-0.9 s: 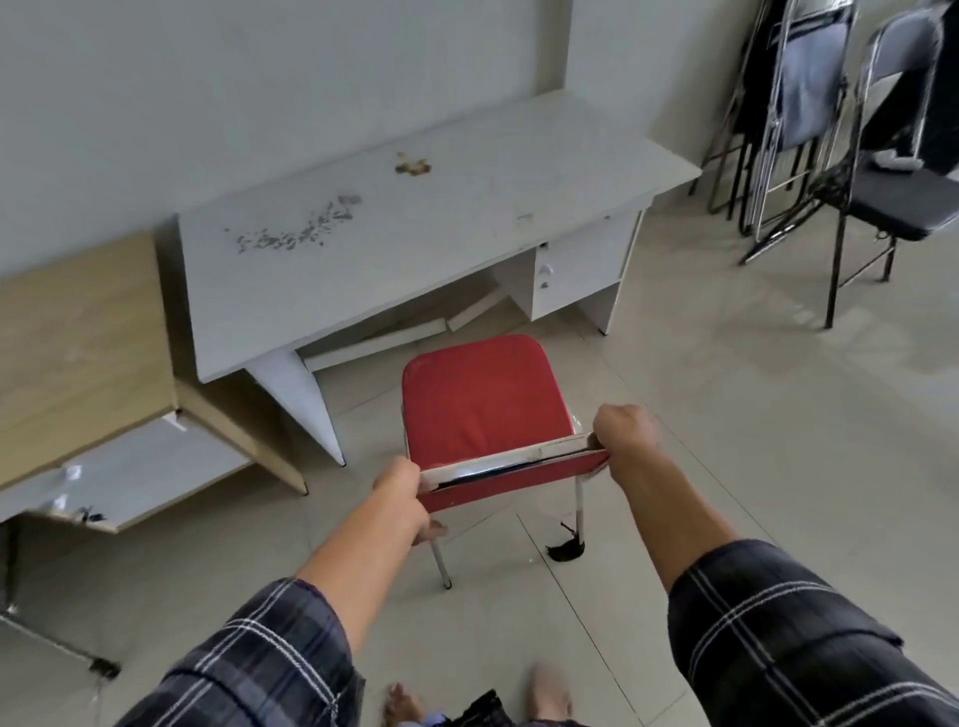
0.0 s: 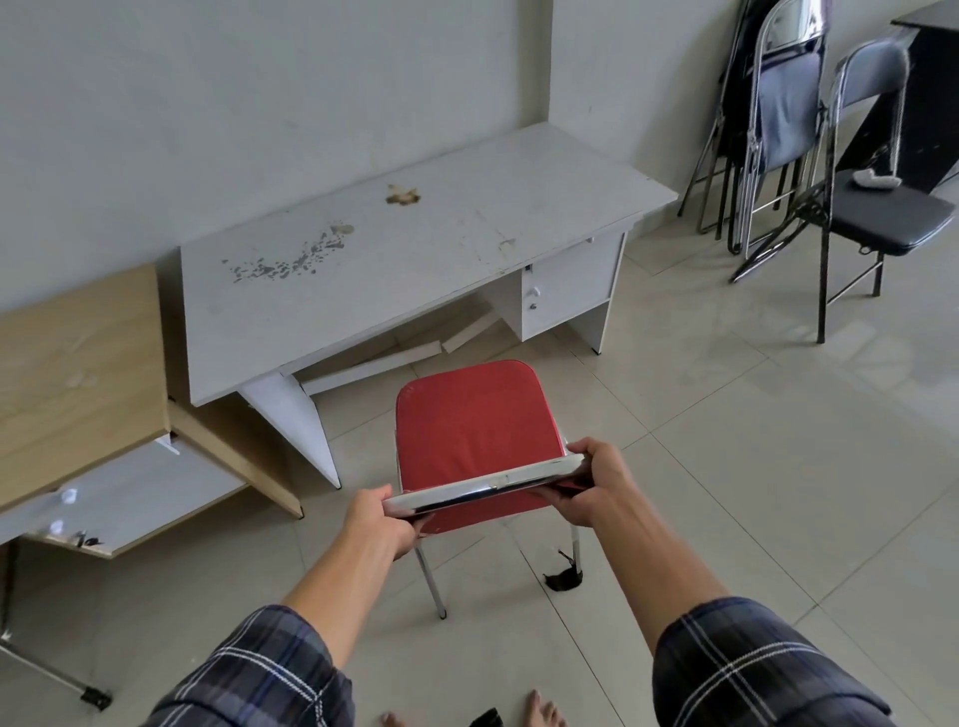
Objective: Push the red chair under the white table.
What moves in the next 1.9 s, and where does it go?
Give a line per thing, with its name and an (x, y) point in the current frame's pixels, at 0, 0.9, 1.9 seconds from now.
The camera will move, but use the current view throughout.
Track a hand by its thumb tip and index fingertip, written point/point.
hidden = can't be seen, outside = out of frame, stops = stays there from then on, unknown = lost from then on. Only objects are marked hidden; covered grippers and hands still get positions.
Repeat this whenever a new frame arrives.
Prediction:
red chair with metal frame: (479, 454) (372, 370) (319, 344)
left hand: (408, 490)/(404, 501) (317, 404)/(312, 400) (255, 344)/(251, 355)
right hand: (554, 455)/(555, 462) (438, 357)/(437, 359) (354, 302)/(358, 308)

